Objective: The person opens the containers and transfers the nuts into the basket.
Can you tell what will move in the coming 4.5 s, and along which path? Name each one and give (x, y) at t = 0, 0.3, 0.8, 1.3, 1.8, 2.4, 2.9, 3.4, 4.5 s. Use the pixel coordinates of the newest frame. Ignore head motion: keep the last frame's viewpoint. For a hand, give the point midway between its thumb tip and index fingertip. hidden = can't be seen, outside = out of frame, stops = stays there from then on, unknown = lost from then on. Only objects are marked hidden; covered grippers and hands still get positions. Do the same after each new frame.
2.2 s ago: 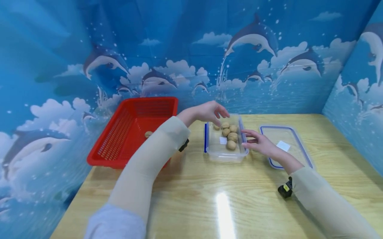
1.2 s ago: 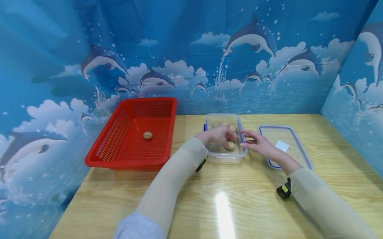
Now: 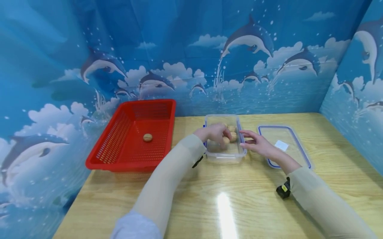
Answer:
walnut: (225, 141) (224, 135) (214, 132) (196, 128) (176, 123) (155, 129) (143, 136) (138, 146) (136, 152)
left hand: (228, 143) (227, 138) (217, 134) (200, 130) (179, 124) (159, 130) (146, 137) (141, 146) (140, 151)

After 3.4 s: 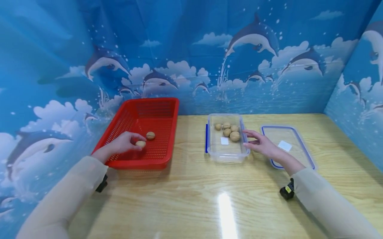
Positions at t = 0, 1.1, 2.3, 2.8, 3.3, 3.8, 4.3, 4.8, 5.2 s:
left hand: (144, 144) (143, 149) (189, 122) (218, 116) (227, 122) (229, 129) (230, 133) (229, 136) (229, 140)

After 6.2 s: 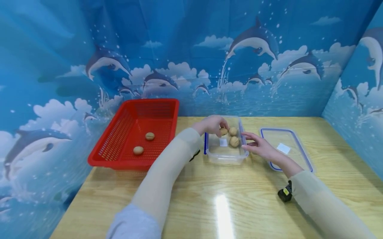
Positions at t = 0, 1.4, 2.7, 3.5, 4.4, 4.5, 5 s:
walnut: (223, 131) (186, 123) (150, 142) (149, 149) stops
left hand: (224, 133) (188, 125) (152, 142) (152, 146) (180, 127) (184, 125) (212, 123)

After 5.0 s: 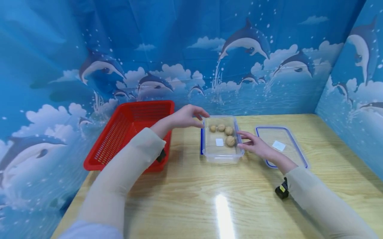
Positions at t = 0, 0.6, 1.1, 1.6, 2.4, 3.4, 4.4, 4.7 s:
large walnut: (230, 141) (230, 141) (230, 141) (230, 140) (229, 141) (216, 124) (176, 119) (161, 120)
left hand: (207, 122) (222, 130) (225, 135) (230, 138) (232, 142) (218, 125) (178, 120) (162, 121)

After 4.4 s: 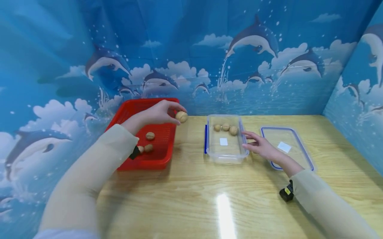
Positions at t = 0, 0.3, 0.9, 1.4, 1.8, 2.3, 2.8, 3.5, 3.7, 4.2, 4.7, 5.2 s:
large walnut: (181, 117) (166, 118) (141, 129) (130, 137) (129, 143) (132, 146) stops
left hand: (183, 118) (167, 119) (142, 130) (132, 137) (131, 143) (133, 146) (136, 136) (175, 114) (187, 113) (205, 115) (213, 118) (218, 123)

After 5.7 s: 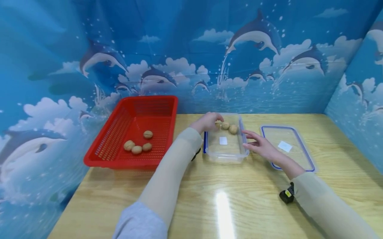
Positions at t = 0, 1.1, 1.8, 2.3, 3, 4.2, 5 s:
small walnut: (218, 125) (220, 128) (220, 132) (219, 123) (204, 118) (149, 123) (157, 136)
left hand: (221, 125) (222, 135) (222, 133) (222, 125) (206, 120) (151, 123) (160, 137)

